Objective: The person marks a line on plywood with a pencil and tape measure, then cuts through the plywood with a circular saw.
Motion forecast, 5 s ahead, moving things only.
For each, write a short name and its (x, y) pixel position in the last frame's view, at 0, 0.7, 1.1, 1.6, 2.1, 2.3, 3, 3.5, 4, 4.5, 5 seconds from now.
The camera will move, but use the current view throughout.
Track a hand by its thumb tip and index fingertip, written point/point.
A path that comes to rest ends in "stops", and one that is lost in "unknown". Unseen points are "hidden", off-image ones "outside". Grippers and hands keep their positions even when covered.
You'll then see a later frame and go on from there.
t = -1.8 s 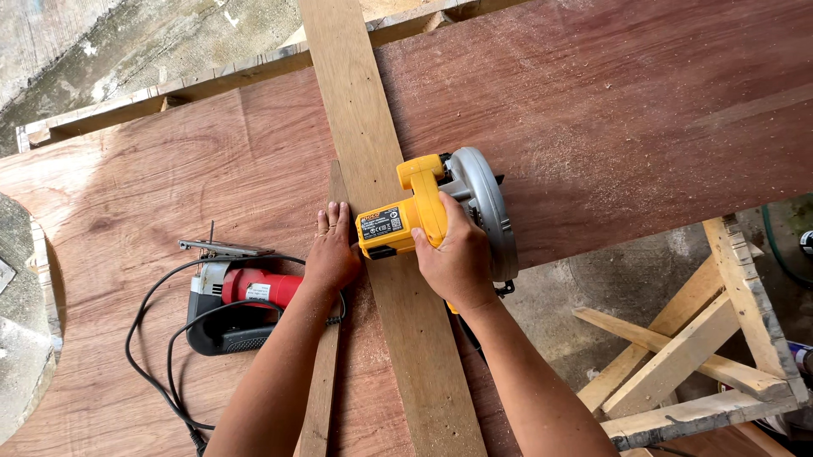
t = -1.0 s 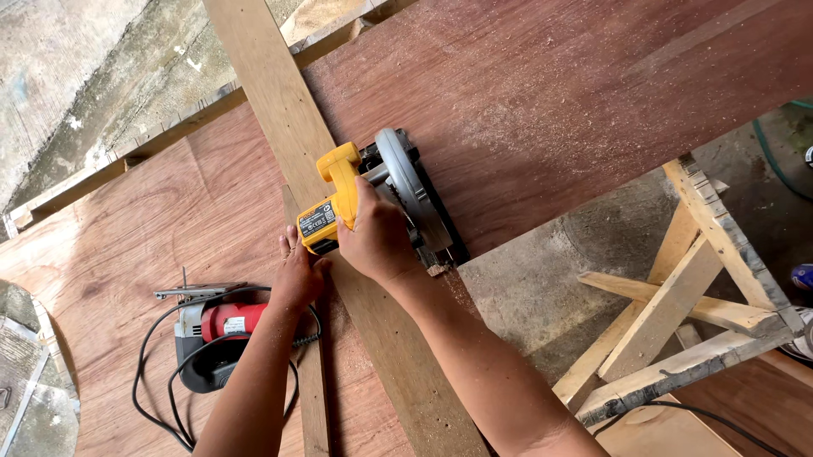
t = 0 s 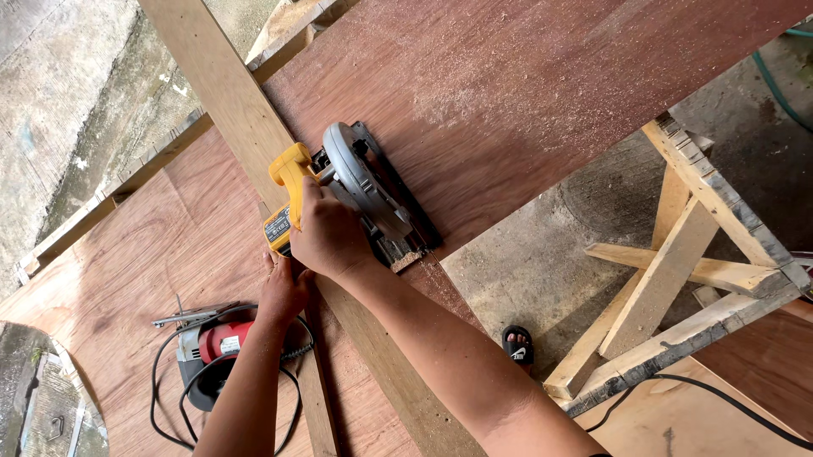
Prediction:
yellow circular saw: (340, 199) (335, 192) (337, 188) (336, 185) (334, 183) (334, 183) (333, 185) (340, 200) (353, 222) (355, 221) (347, 225)
left hand: (310, 273)/(285, 248) (311, 274)/(281, 242) (312, 274)/(282, 243) (313, 274)/(283, 244) (313, 274)/(282, 243) (312, 275)/(282, 243) (328, 274)/(280, 244) stops
right hand: (293, 227)/(306, 181) (289, 215)/(301, 173) (289, 214)/(302, 171) (286, 213)/(298, 171) (285, 210)/(298, 167) (282, 209)/(295, 168) (281, 205)/(295, 173) (289, 219)/(305, 181) (306, 243)/(319, 199) stops

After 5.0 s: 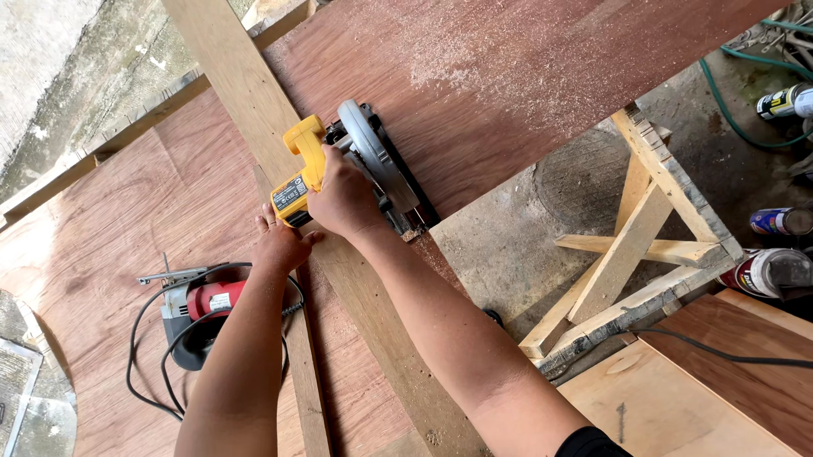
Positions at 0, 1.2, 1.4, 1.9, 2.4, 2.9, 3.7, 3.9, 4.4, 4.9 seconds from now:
yellow circular saw: (352, 174) (334, 173) (329, 188) (459, 337) (457, 348) (456, 344) (455, 337) (452, 339) (452, 341) (427, 302)
right hand: (311, 189)/(324, 147) (315, 190)/(326, 154) (337, 234)/(338, 188) (470, 391)/(475, 345) (468, 393)/(467, 346) (461, 390)/(465, 347) (457, 393)/(462, 343) (453, 393)/(461, 343) (457, 393)/(463, 342) (433, 348)/(443, 305)

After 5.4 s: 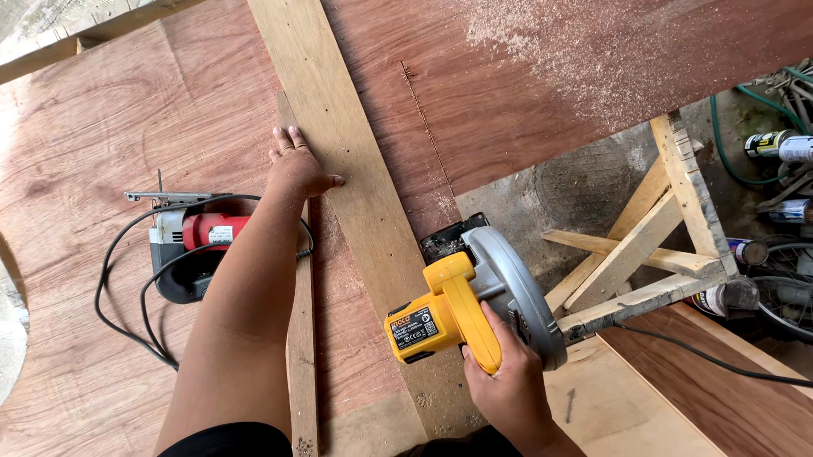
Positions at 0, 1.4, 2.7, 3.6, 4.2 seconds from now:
yellow circular saw: (476, 301) (471, 292) (510, 295) (483, 278) (502, 296)
left hand: (344, 183)/(289, 127) (350, 181)/(298, 124) (349, 181)/(298, 123) (577, 362)/(545, 323) (552, 239)/(522, 253)
right hand: (467, 351)/(485, 304) (436, 350)/(463, 296) (467, 367)/(499, 305) (462, 363)/(476, 335) (485, 360)/(500, 301)

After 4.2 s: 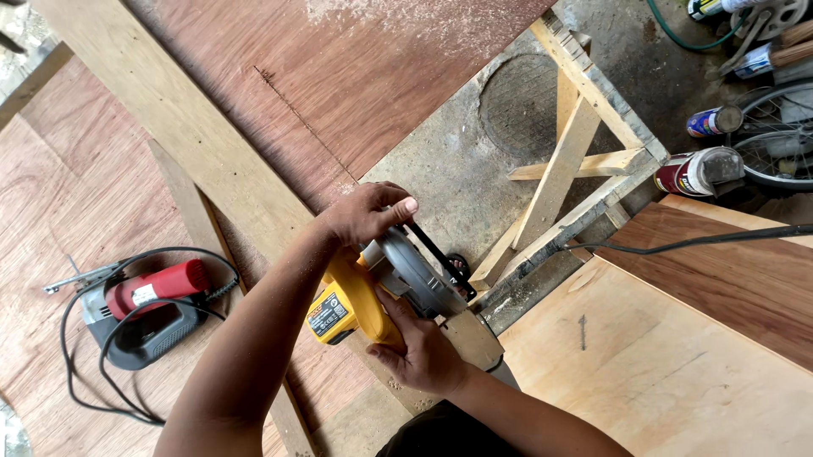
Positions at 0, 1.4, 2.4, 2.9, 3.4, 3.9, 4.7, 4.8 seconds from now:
yellow circular saw: (384, 279) (336, 222) (268, 204) (227, 169) (211, 159) (207, 157) (201, 141) (197, 139)
left hand: (419, 206)/(409, 226) (345, 136)/(348, 135) (182, 190)/(150, 186) (186, 190)/(155, 185) stops
right hand: (370, 350)/(379, 286) (298, 272)/(305, 214) (267, 265)/(279, 207) (222, 210)/(233, 160) (195, 178)/(206, 137) (196, 172)/(200, 135) (184, 154)/(188, 115) (180, 151)/(185, 112)

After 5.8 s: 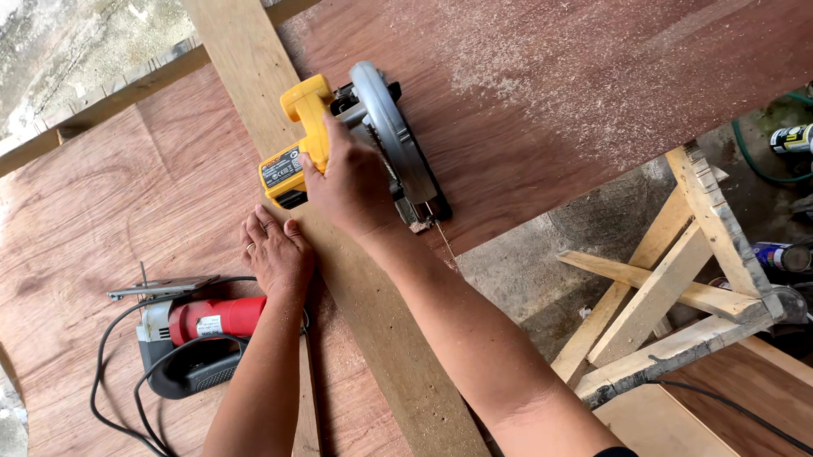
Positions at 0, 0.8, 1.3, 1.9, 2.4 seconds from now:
yellow circular saw: (351, 147) (374, 145) (362, 143) (358, 152) (357, 150)

